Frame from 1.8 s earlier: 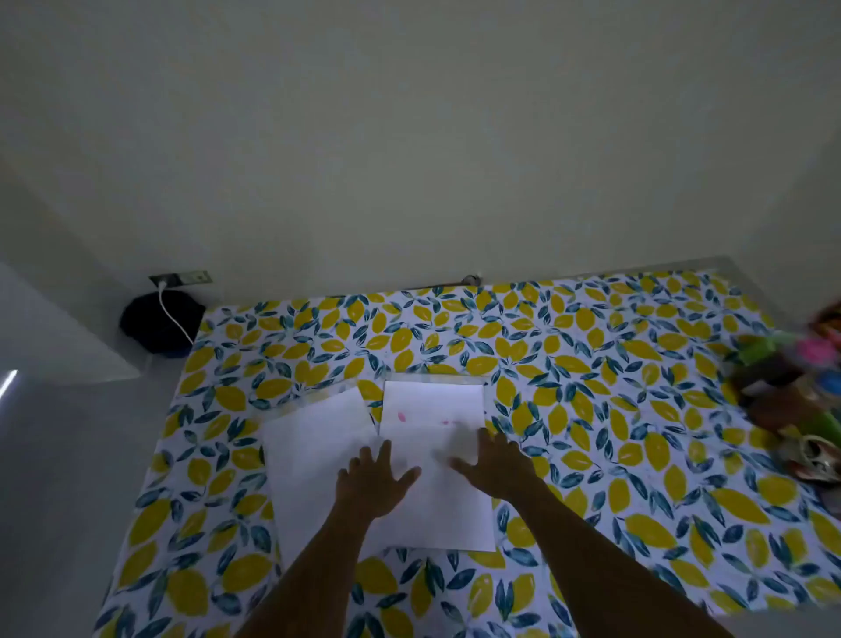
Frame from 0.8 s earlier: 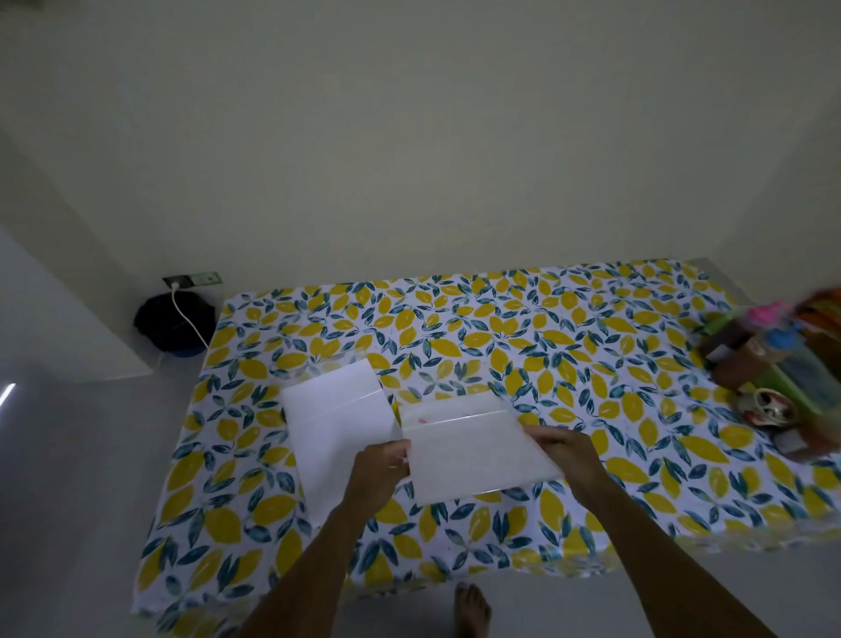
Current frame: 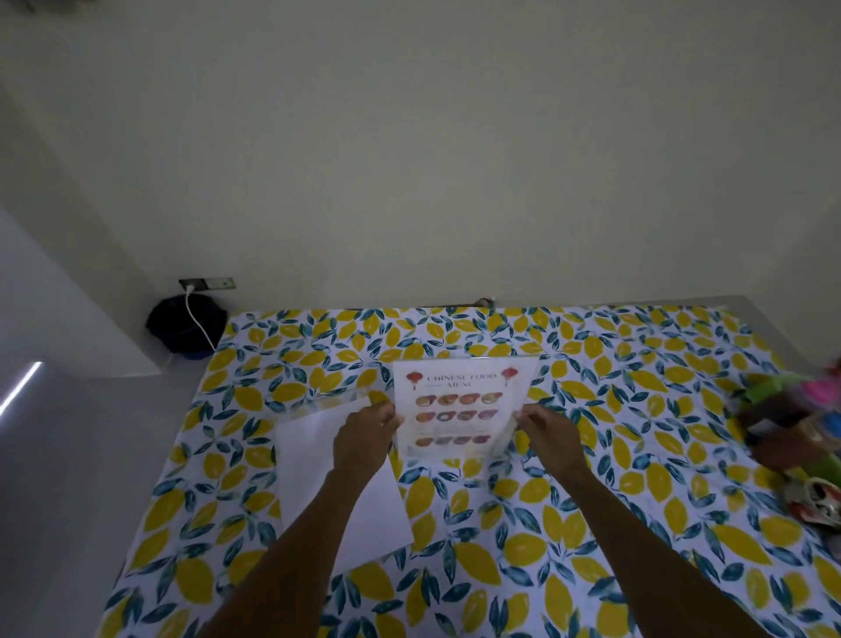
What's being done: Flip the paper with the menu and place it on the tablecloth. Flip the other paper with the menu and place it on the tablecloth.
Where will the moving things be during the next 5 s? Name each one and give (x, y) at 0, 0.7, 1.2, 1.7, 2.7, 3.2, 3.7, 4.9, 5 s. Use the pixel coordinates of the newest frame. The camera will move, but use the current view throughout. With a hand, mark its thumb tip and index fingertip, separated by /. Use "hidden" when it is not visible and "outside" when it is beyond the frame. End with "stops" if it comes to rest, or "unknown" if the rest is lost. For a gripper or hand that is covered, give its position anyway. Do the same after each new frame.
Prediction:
Thai food menu stand: (335, 484) (335, 484) (335, 484) (335, 482) (284, 539) (288, 444) (298, 401) stops
left hand: (402, 414)/(394, 423) (396, 407)/(385, 405) (299, 517)/(280, 496) (297, 516)/(274, 505) (192, 560)/(209, 532) (216, 452)/(190, 481) (236, 395)/(233, 409) (239, 429)/(222, 417) (243, 443)/(227, 422)
right hand: (516, 412)/(520, 427) (511, 404)/(514, 408) (416, 493)/(424, 470) (375, 494)/(390, 475) (347, 547)/(344, 531) (353, 447)/(361, 455) (358, 390)/(364, 397) (364, 422)/(375, 419) (371, 443)/(384, 428)

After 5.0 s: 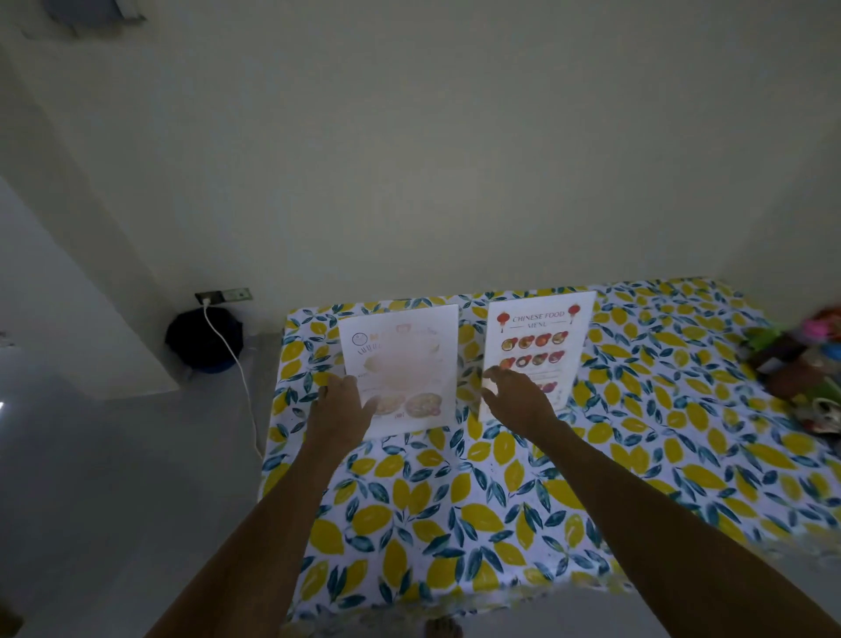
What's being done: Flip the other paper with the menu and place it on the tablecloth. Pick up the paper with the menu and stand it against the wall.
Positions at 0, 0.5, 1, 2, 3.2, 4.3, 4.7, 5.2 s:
Chinese food menu stand: (535, 355) (535, 355) (527, 355) (605, 333) (726, 236) (711, 244) stops
left hand: (376, 397)/(351, 385) (470, 408)/(445, 390) (498, 379)/(483, 377) (558, 349)/(556, 346) (700, 248)/(703, 251) (690, 255)/(683, 259) (703, 253)/(683, 249) (707, 260)/(676, 249)
right hand: (484, 388)/(488, 378) (569, 407)/(570, 388) (579, 376)/(581, 365) (663, 357)/(671, 362) (762, 249)/(769, 251) (747, 255)/(747, 259) (756, 251)/(758, 248) (740, 261)/(736, 244)

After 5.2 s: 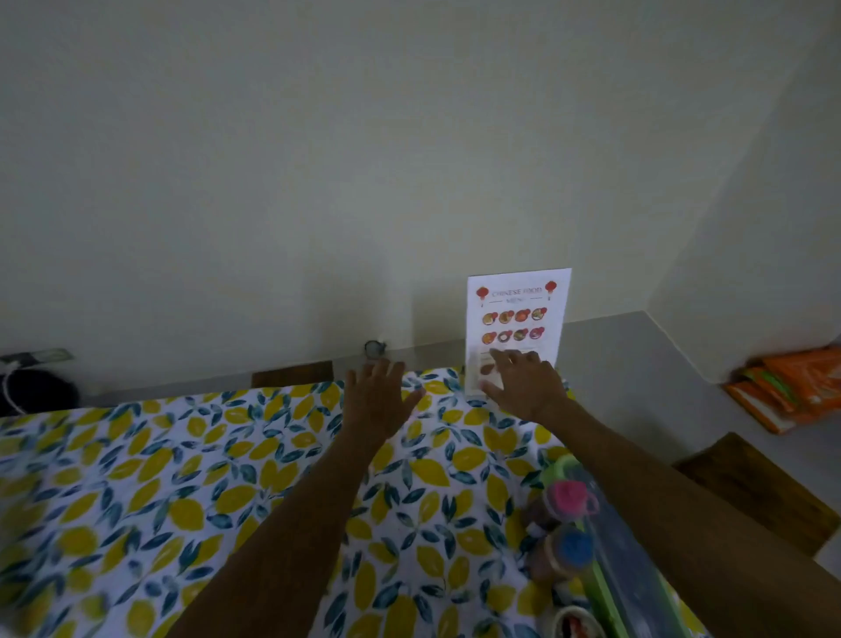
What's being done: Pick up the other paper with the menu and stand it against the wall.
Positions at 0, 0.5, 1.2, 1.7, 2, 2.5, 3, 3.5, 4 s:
left hand: (421, 389)/(397, 365) (60, 573)/(45, 532) outside outside outside outside outside outside outside
right hand: (482, 384)/(497, 351) (167, 544)/(214, 475) outside outside outside outside outside (0, 407)/(15, 404) outside/(15, 410)

